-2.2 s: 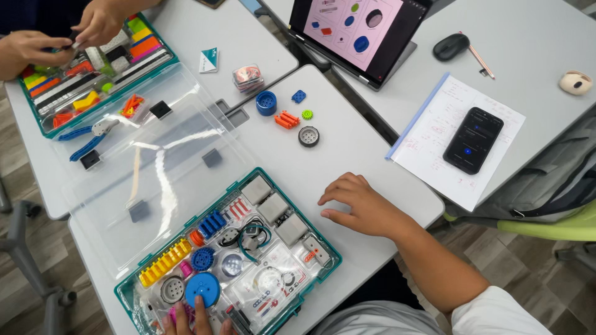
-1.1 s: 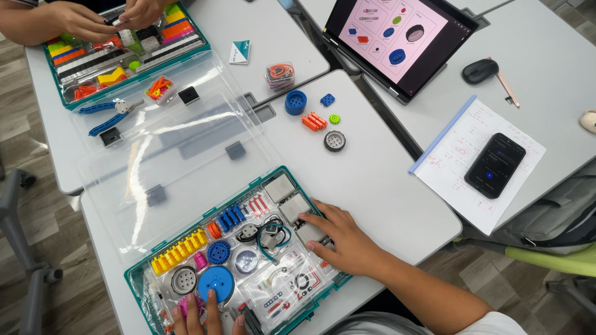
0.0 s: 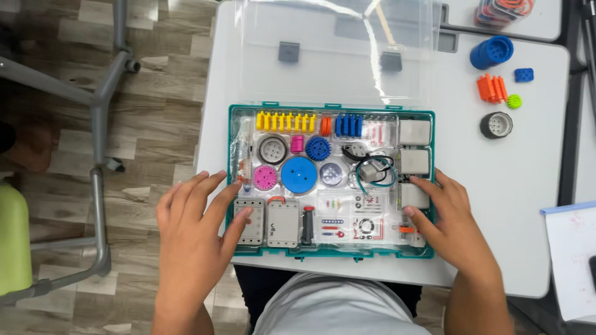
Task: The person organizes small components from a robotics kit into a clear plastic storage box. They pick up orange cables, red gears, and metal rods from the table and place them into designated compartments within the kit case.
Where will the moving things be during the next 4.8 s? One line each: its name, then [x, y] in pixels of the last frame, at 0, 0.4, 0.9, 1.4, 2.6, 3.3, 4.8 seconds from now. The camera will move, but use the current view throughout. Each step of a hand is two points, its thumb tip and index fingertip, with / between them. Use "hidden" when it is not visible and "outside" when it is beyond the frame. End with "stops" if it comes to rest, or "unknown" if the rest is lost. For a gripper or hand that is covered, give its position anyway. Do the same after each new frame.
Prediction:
small clear box of orange cables: [510, 5] [510, 5] [510, 5] [510, 5] [510, 5] [510, 5] [341, 223]
left hand: [249, 212]/[236, 182] [226, 215]/[215, 192] [229, 219]/[218, 197] [252, 246]/[252, 224] [243, 200]/[240, 183] [230, 190]/[228, 175] [319, 185]/[361, 189]
right hand: [407, 212]/[414, 179] [431, 209]/[435, 178] [461, 208]/[471, 178] [489, 218]/[501, 190] [537, 245]/[552, 228] [532, 258]/[544, 243] [369, 249]/[360, 208]

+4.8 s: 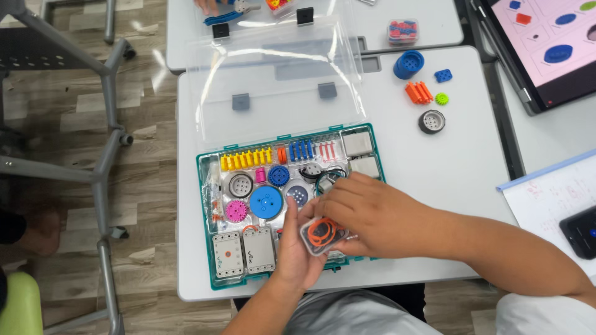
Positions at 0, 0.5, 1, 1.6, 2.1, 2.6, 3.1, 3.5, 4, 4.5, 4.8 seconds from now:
small clear box of orange cables: [322, 234] [309, 239] [310, 233] [314, 235] [317, 227] [319, 231] [320, 229] [326, 237] [330, 233] [335, 228] [338, 225]
left hand: [289, 202]/[329, 198] [272, 215]/[317, 207] [270, 208]/[310, 209] [284, 207]/[312, 204] [289, 204]/[320, 200] [285, 206]/[322, 207] [298, 210]/[321, 207] [330, 242]/[326, 211] [334, 250]/[330, 216] [334, 246]/[333, 216] [347, 228]/[346, 199]
right hand: [337, 249]/[317, 212] [325, 259]/[305, 224] [335, 294]/[325, 271] [304, 267]/[291, 239] [309, 260]/[299, 243] [354, 240]/[329, 237] [355, 238]/[336, 228] [353, 252]/[338, 240] [327, 248]/[313, 242] [336, 245]/[331, 236] [357, 215]/[355, 206]

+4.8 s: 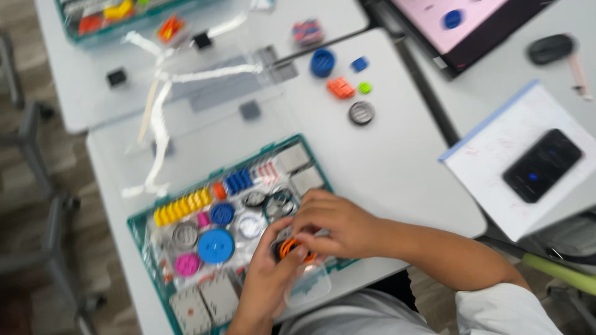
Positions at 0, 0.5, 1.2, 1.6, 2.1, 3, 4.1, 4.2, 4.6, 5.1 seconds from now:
small clear box of orange cables: [292, 250] [286, 255] [288, 260] [283, 258] [285, 258] [290, 261] [295, 271] [296, 272] [297, 272] [290, 275]
left hand: [303, 249]/[296, 220] [302, 253]/[294, 223] [294, 262]/[286, 231] [271, 254]/[282, 233] [272, 252]/[289, 231] [281, 261]/[292, 236] [298, 267]/[298, 243] [295, 269]/[300, 245] [285, 255]/[298, 239] [276, 261]/[289, 241]
right hand: [303, 237]/[298, 230] [296, 257]/[279, 245] [320, 254]/[306, 247] [315, 250]/[302, 245] [312, 262]/[303, 254] [316, 268]/[301, 258] [310, 278]/[302, 265] [310, 274]/[304, 260] [305, 263]/[299, 254] [298, 278]/[288, 265]

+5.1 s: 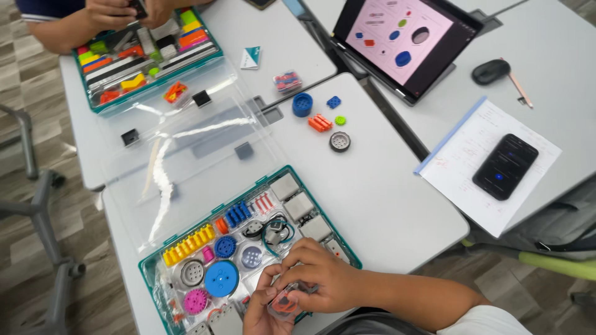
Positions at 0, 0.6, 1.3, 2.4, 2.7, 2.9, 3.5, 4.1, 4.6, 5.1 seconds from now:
small clear box of orange cables: [286, 301] [293, 295] [355, 147] [293, 250] [305, 285] [307, 280] [300, 286] [304, 290] stops
left hand: [272, 289]/[283, 269] [281, 283]/[277, 259] [248, 292]/[255, 270] outside outside outside/[175, 334] outside/[188, 333] [291, 303]/[284, 294] [276, 294]/[269, 283] [243, 296]/[234, 288]
right hand: [292, 300]/[282, 289] [289, 291]/[282, 280] [351, 164]/[357, 134] [306, 260]/[291, 244] [322, 303]/[309, 283] [318, 298]/[311, 283] [315, 304]/[303, 291] [419, 203]/[423, 192] [437, 195]/[440, 179] [373, 216]/[370, 192]

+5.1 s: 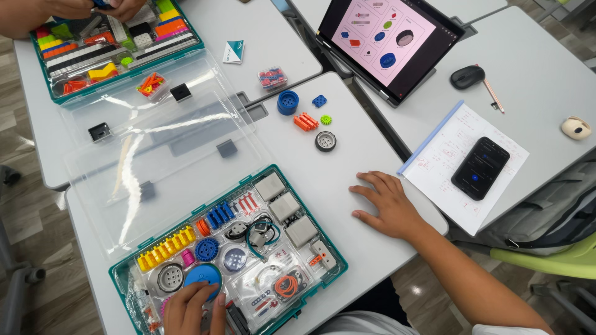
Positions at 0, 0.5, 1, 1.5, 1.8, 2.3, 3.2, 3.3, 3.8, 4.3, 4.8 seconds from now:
small clear box of red and blue pins: [272, 76] [272, 76] [272, 76] [272, 76] [272, 76] [272, 76] [269, 81] [264, 73] [270, 61] [271, 66] [271, 66]
small clear box of red gears and metal rods: [274, 86] [274, 86] [274, 86] [274, 86] [274, 86] [274, 86] [274, 86] [274, 86] [274, 86] [269, 82] [295, 138]
left hand: [221, 297]/[213, 289] [184, 327]/[178, 311] [195, 325]/[185, 313] [259, 292]/[255, 279] outside [200, 316]/[194, 304] [195, 329]/[190, 320] [197, 329]/[191, 319] [195, 330]/[190, 322] [212, 321]/[208, 310] [234, 295]/[230, 286]
right hand: [355, 214]/[353, 190] [354, 210]/[351, 189] [337, 177]/[335, 156] [373, 179]/[374, 160] [276, 179]/[266, 159] [287, 176]/[279, 158] [275, 92]/[267, 71] [270, 86]/[262, 65] [276, 69]/[266, 47] [275, 97]/[267, 80] [298, 151]/[287, 129]

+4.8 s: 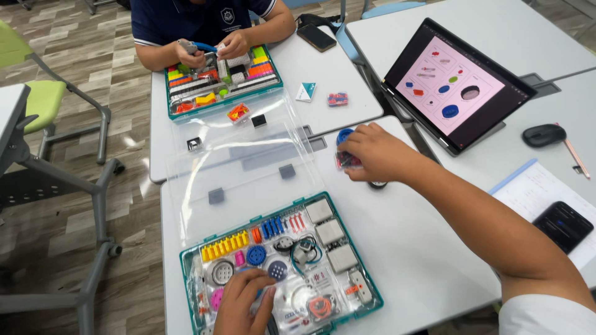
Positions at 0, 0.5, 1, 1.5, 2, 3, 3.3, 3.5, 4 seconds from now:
small clear box of red gears and metal rods: [349, 160] [320, 322] [301, 322] [308, 311] [294, 310] [301, 305] stops
small red gear: hidden hidden hidden hidden hidden hidden [373, 206] [374, 213] [388, 163]
thin metal rod: hidden hidden hidden [315, 300] [304, 296] [300, 296] stops
left hand: [273, 292]/[270, 282] [317, 304]/[317, 275] [277, 314]/[303, 292] [281, 302]/[302, 292] [275, 288]/[293, 289] stops
right hand: [350, 173]/[342, 152] [339, 331]/[311, 290] [315, 328]/[296, 293] [310, 271]/[304, 255] [317, 308]/[315, 292] [319, 300]/[316, 292] [375, 205]/[376, 202] [380, 214]/[380, 209] [398, 170]/[393, 159]

